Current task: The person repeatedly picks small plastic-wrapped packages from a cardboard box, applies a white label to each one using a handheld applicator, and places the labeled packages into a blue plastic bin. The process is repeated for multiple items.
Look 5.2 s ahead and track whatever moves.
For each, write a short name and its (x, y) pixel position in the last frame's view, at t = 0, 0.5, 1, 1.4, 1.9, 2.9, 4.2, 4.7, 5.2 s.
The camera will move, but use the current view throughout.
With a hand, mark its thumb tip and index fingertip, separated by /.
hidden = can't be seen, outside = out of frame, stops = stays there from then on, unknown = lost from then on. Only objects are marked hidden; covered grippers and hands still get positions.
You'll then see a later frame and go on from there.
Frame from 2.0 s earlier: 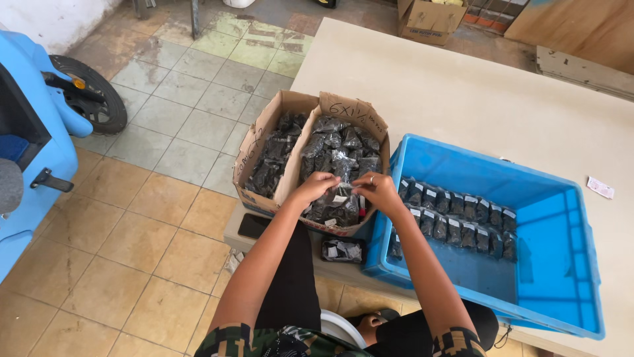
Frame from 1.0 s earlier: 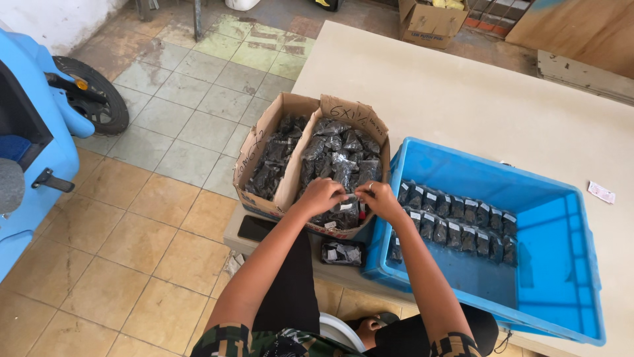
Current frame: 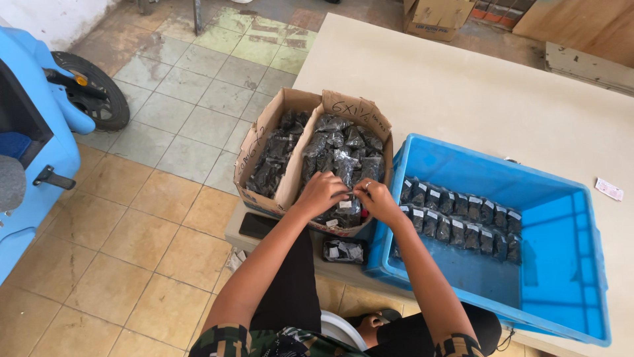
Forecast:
small plastic bag of black screws: (345, 207) (341, 196) (340, 194) (344, 197) (348, 205) (351, 210) (346, 195) (348, 198) (343, 207)
pink stapler: (364, 211) (364, 211) (363, 189) (384, 178) (361, 182) (368, 171) (370, 173) (370, 178) (364, 187)
left hand: (347, 197)/(346, 193) (339, 180)/(343, 184) (339, 180)/(342, 182) (343, 183)/(344, 186) (349, 191)/(348, 192) (355, 193)/(355, 196) (335, 186)/(343, 178) (331, 185)/(342, 171) (336, 190)/(334, 199)
right hand: (354, 192)/(353, 193) (370, 186)/(373, 174) (359, 194)/(371, 171) (399, 171)/(390, 164) (387, 167)/(368, 171) (385, 168)/(365, 177) (354, 179)/(367, 179) (355, 182)/(367, 183) (349, 193)/(360, 193)

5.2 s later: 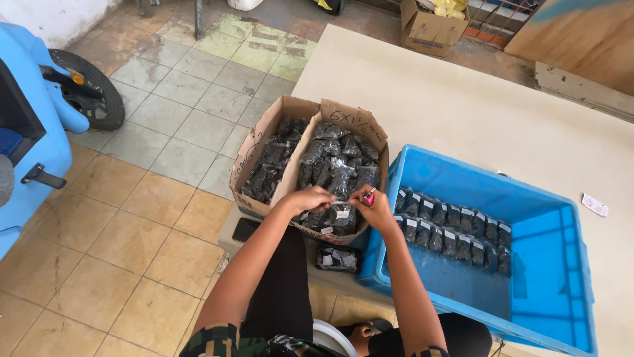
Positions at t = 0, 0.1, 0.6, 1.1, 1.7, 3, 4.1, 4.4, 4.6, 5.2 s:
small plastic bag of black screws: (342, 215) (342, 215) (344, 220) (343, 223) (348, 225) (348, 211) (350, 208) (350, 206) (350, 206) (329, 196)
pink stapler: (368, 197) (366, 199) (368, 201) (367, 205) (372, 207) (376, 193) (364, 186) (367, 183) (370, 180) (358, 176)
left hand: (335, 199)/(332, 207) (331, 191)/(331, 199) (341, 208)/(337, 211) (338, 206)/(334, 213) (337, 215)/(347, 213) (344, 203)/(345, 200) (352, 188)/(354, 187) (356, 193)/(349, 186) (354, 194)/(348, 188) (317, 183)/(309, 179)
right hand: (348, 202)/(359, 202) (348, 203)/(359, 204) (351, 207)/(360, 207) (350, 209)/(360, 209) (354, 210)/(364, 210) (354, 195)/(365, 196) (384, 170)/(364, 176) (390, 173)/(366, 181) (391, 172)/(366, 182) (354, 178)/(355, 175)

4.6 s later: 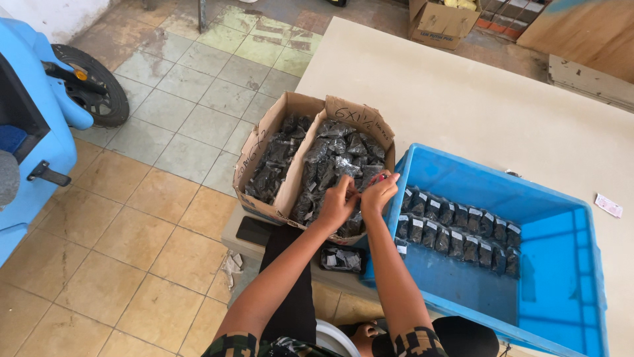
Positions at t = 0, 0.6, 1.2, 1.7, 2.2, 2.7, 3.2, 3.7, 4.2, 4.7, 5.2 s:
small plastic bag of black screws: (355, 208) (334, 198) (338, 195) (344, 204) (348, 194) (351, 202) (401, 217) (451, 240) (422, 262) (419, 258) (414, 260)
pink stapler: (376, 180) (364, 176) (356, 209) stops
left hand: (360, 195)/(354, 190) (322, 184)/(314, 180) (326, 179)/(316, 178) (348, 207)/(341, 201) (352, 202)/(349, 194) (347, 207)/(349, 205) (409, 223)/(402, 212) (454, 237)/(448, 234) (421, 259)/(415, 259) (420, 255)/(413, 255) (409, 256)/(406, 258)
right hand: (397, 173)/(372, 183) (360, 179)/(361, 175) (343, 205)/(343, 194) (343, 217)/(350, 204) (345, 222)/(352, 207) (354, 216)/(362, 206) (392, 229)/(404, 225) (449, 254)/(481, 234) (421, 269)/(429, 244) (419, 264)/(421, 249) (418, 264)/(418, 253)

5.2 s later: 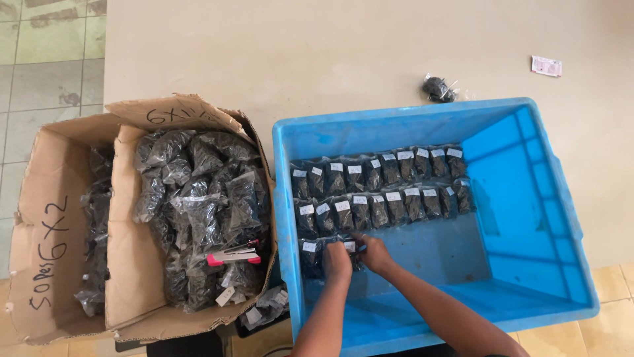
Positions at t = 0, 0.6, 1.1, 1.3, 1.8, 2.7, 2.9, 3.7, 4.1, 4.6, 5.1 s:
small plastic bag of black screws: (351, 254) (345, 266) (340, 279) stops
small plastic bag of black screws: hidden hidden hidden hidden (140, 253) (142, 282) (190, 273) (189, 283) (174, 322) (168, 351) outside
left hand: (343, 253)/(341, 256) (356, 265)/(357, 254) (165, 307)/(168, 295) (141, 317)/(146, 305) (151, 318)/(154, 309) (84, 333)/(97, 307) (140, 306)/(158, 281) (143, 317)/(147, 311) (137, 341)/(125, 308) (119, 355)/(132, 342) outside/(129, 352)
right hand: (358, 255)/(354, 239) (344, 244)/(348, 235) (210, 293)/(206, 291) (196, 262)/(197, 259) (142, 256)/(134, 246) (169, 268)/(174, 257) (219, 265)/(223, 254) (221, 263)/(226, 252) (172, 301)/(170, 296) (170, 313)/(167, 307) (161, 340)/(155, 328)

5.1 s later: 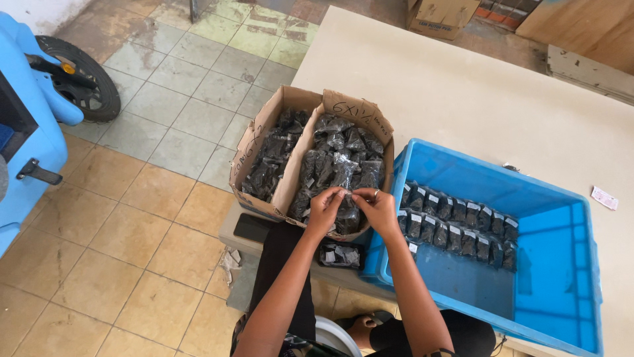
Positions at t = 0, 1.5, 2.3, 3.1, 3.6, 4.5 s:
small plastic bag of black screws: (347, 209) (341, 218) (341, 219) (342, 221) (342, 221) (339, 226)
left hand: (343, 192)/(349, 189) (345, 206)/(345, 203) (343, 206)/(344, 204) (344, 210)/(346, 207) (345, 209)/(347, 207) (344, 214)/(343, 210)
right hand: (354, 197)/(353, 190) (345, 207)/(344, 201) (351, 208)/(350, 205) (350, 210)/(349, 207) (351, 210)/(348, 208) (345, 212)/(344, 213)

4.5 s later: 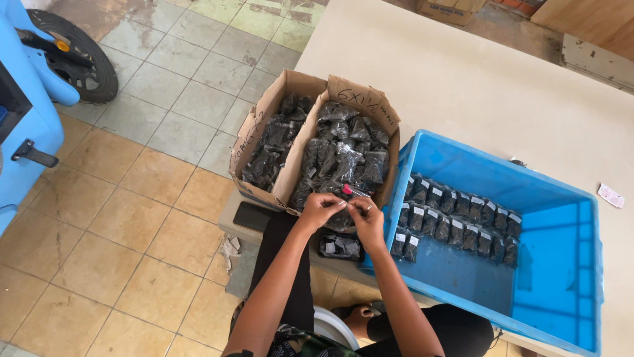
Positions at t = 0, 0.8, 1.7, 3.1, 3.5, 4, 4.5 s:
small plastic bag of black screws: (342, 218) (339, 219) (337, 203) (338, 197) (338, 199) (341, 193) (340, 184)
left hand: (347, 206)/(347, 203) (345, 203)/(346, 201) (336, 186)/(336, 187) (342, 214)/(339, 194) (344, 213)/(342, 192) (346, 210)/(340, 186) (348, 197)/(337, 174)
right hand: (349, 205)/(348, 205) (349, 206)/(347, 205) (349, 205)/(355, 199) (352, 198)/(346, 186) (348, 202)/(348, 197) (340, 190)/(349, 183) (341, 179)/(344, 171)

